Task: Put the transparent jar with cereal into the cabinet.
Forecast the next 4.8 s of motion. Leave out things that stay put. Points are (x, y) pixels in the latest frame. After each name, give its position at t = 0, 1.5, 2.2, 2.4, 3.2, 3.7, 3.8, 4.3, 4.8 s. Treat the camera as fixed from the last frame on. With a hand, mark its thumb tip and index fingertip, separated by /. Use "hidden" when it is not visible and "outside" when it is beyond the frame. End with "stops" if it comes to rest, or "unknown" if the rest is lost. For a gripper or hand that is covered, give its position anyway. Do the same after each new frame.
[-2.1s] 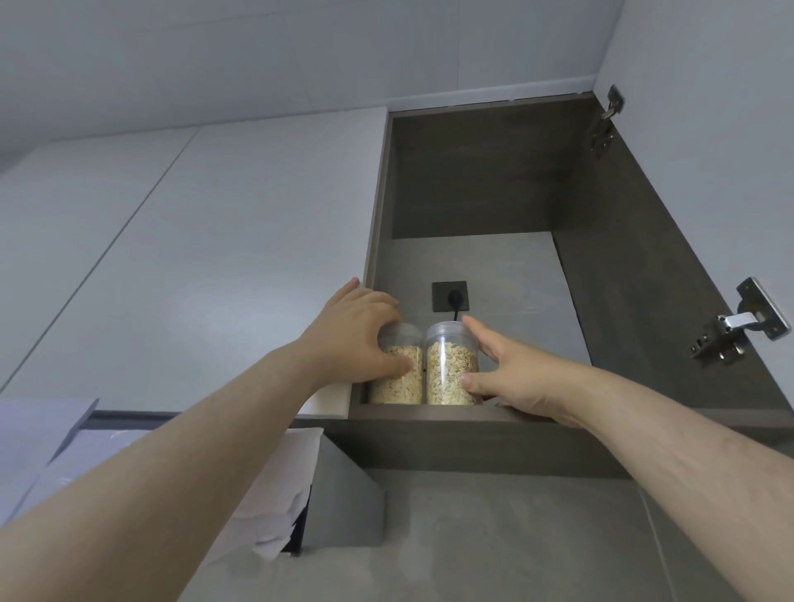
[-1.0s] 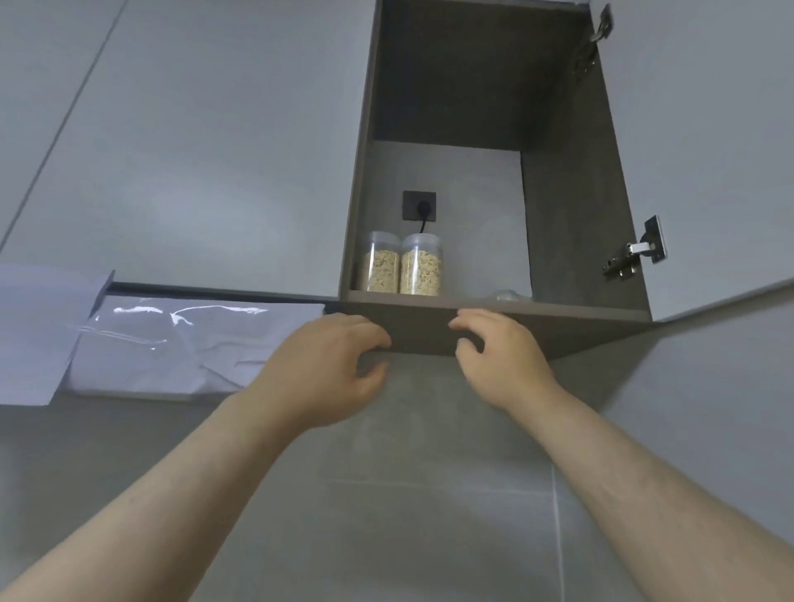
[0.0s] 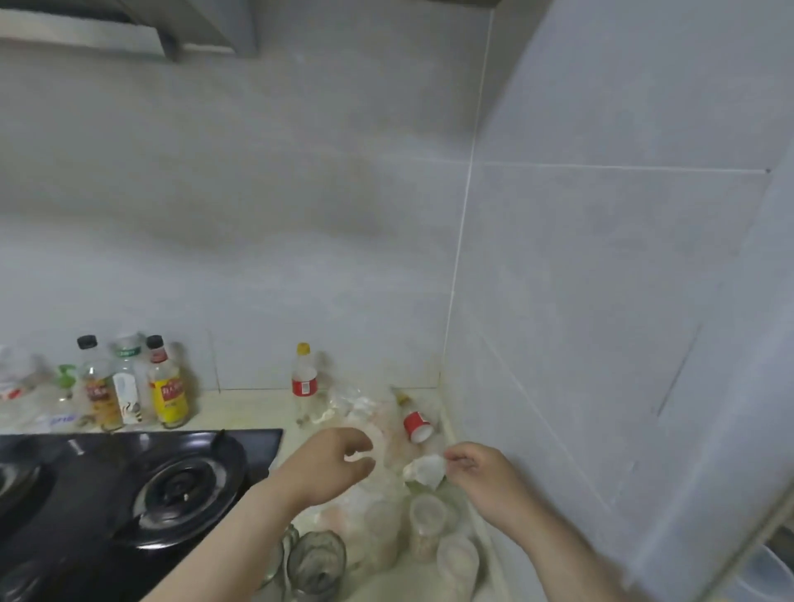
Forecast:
clear cereal jar: (382, 531) (329, 312) outside outside outside outside outside outside outside
clear cereal jar: (427, 524) (430, 348) outside outside outside outside outside outside outside
left hand: (373, 460)/(372, 444) (334, 316)/(336, 265) outside outside outside outside outside outside outside
right hand: (449, 481)/(439, 469) (419, 342)/(438, 302) outside outside outside outside outside outside outside

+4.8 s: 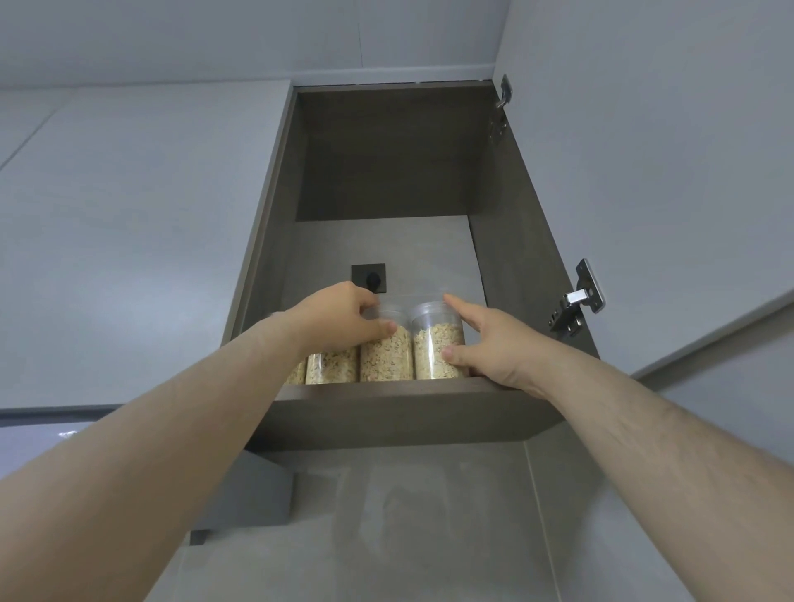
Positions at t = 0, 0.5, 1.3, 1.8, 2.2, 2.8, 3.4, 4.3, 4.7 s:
clear cereal jar: hidden hidden hidden hidden hidden hidden hidden (531, 479) (508, 327)
left hand: (397, 323)/(379, 308) (400, 344)/(392, 309) (368, 402)/(358, 388) outside outside unknown
right hand: (440, 351)/(444, 289) (468, 384)/(471, 355) (487, 390)/(476, 389) outside unknown

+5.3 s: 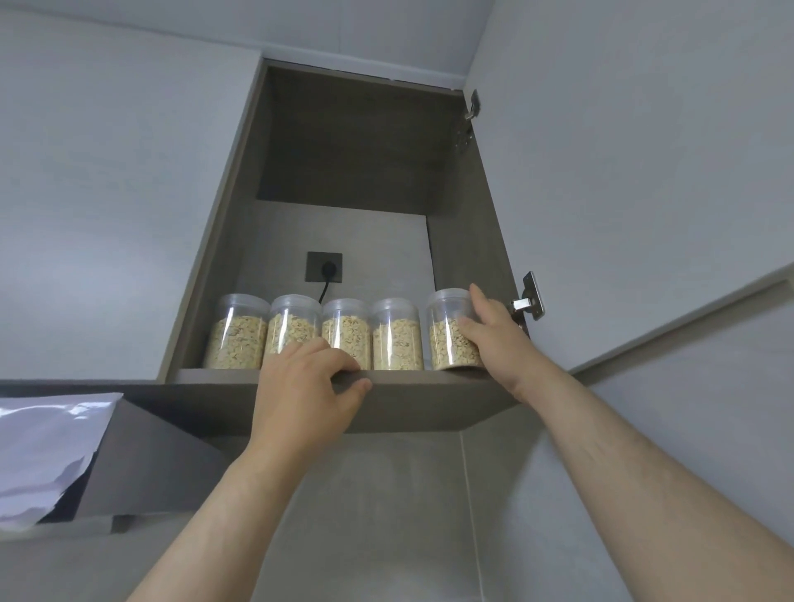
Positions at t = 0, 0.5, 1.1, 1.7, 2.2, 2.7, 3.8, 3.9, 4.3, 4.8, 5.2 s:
white cabinet door: (639, 161) (639, 161) (639, 161) (639, 161) (639, 161) (639, 161) outside outside (516, 11) (418, 79) (375, 145)
left hand: (366, 379)/(358, 374) (362, 377)/(359, 371) (360, 376)/(359, 368) (360, 379)/(354, 374) (363, 404)/(354, 373) (513, 417)/(523, 432) unknown
right hand: (460, 314)/(470, 282) (451, 327)/(453, 287) (459, 347)/(465, 324) (465, 384)/(464, 372) (512, 397)/(500, 365) outside outside outside (729, 77)/(646, 9) (418, 258)/(383, 228) (348, 288)/(368, 239)

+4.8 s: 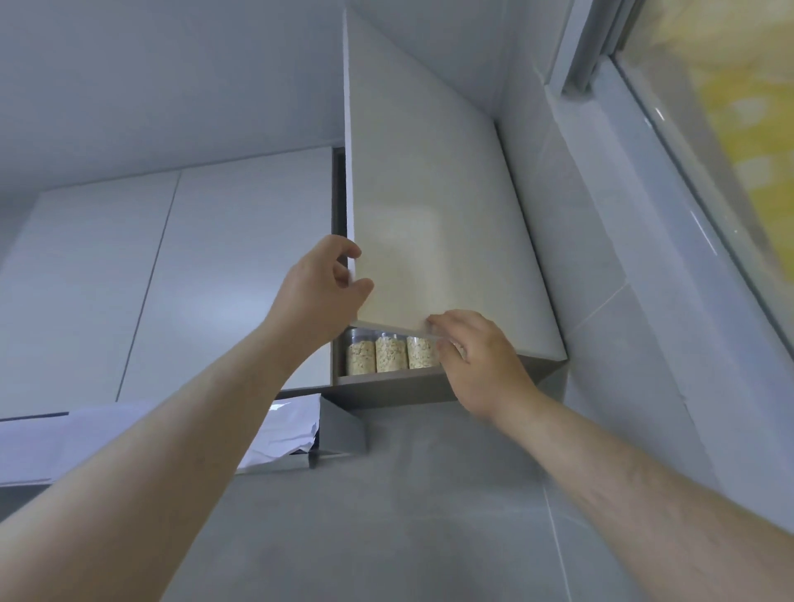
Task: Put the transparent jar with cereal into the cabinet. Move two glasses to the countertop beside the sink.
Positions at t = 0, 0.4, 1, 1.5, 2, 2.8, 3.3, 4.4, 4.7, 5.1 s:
white cabinet door: (434, 217) (419, 241) (412, 265) (412, 283) (417, 297) (424, 295) (424, 295) hidden hidden hidden
left hand: (366, 274)/(359, 250) (331, 318)/(331, 295) (330, 356)/(333, 325) (336, 368)/(340, 346) (332, 369)/(343, 343) (346, 394)/(344, 383) (372, 473)/(378, 462) outside outside outside
right hand: (439, 338)/(425, 320) (416, 335)/(423, 303) (418, 357)/(431, 322) (421, 369)/(431, 334) (426, 378)/(437, 344) (439, 404)/(436, 365) (447, 508)/(439, 514) outside outside outside

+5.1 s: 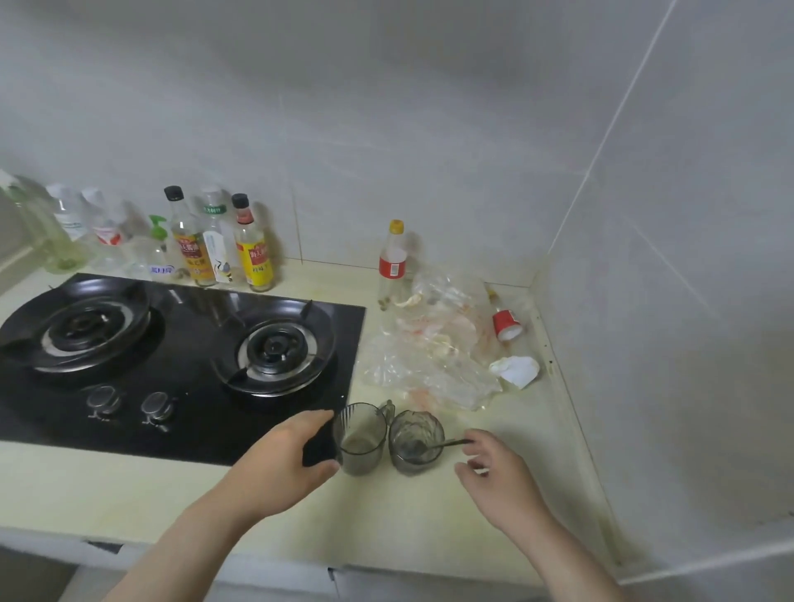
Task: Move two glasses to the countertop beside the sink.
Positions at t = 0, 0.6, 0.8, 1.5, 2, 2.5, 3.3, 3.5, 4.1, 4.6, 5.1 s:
ribbed glass mug: (360, 437) (361, 435) (363, 434) (355, 419) (267, 494) outside hidden hidden hidden hidden hidden
dark textured glass with spoon: (416, 442) (416, 441) (416, 441) (427, 449) (379, 431) outside hidden hidden hidden hidden hidden
left hand: (340, 460)/(334, 401) (362, 472)/(343, 390) (372, 464)/(343, 390) (384, 445)/(354, 401) (303, 517)/(238, 460) outside unknown
right hand: (456, 468)/(460, 435) (400, 473)/(423, 437) (397, 472)/(424, 431) (417, 486)/(427, 437) (381, 469)/(383, 408) outside/(53, 581) unknown

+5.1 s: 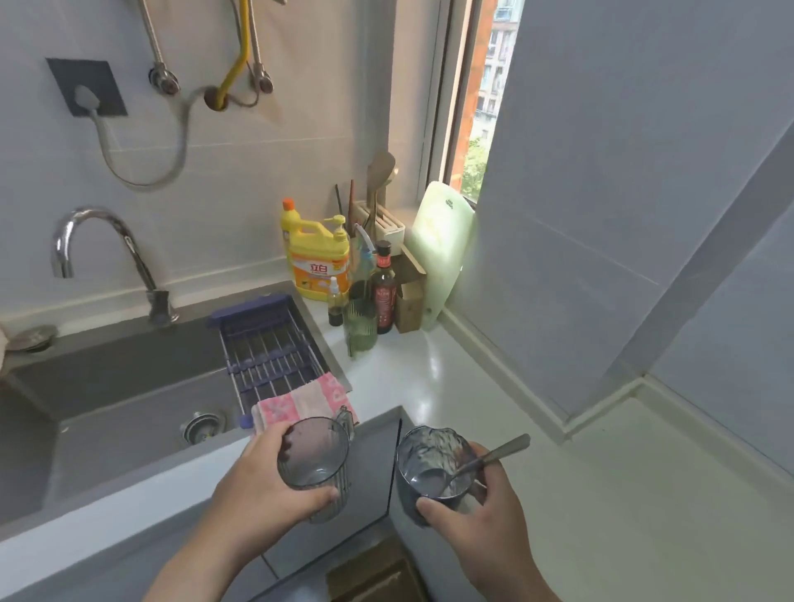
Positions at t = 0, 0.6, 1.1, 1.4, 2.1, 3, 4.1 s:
ribbed glass mug: (315, 463) (395, 403) (411, 346) (429, 322) (442, 322) (442, 326) (470, 342)
dark textured glass with spoon: (437, 470) (510, 433) (480, 368) (463, 336) (458, 323) (465, 339) (498, 372)
left hand: (338, 490)/(300, 417) (402, 431)/(378, 361) (416, 374)/(407, 328) (433, 352)/(432, 318) (446, 352)/(443, 324) (442, 355)/(430, 310) (446, 449)/(454, 423)
right hand: (414, 513)/(451, 449) (481, 461)/(521, 420) (458, 403)/(500, 384) (447, 376)/(480, 361) (451, 363)/(478, 349) (453, 372)/(479, 356) (577, 509)/(571, 484)

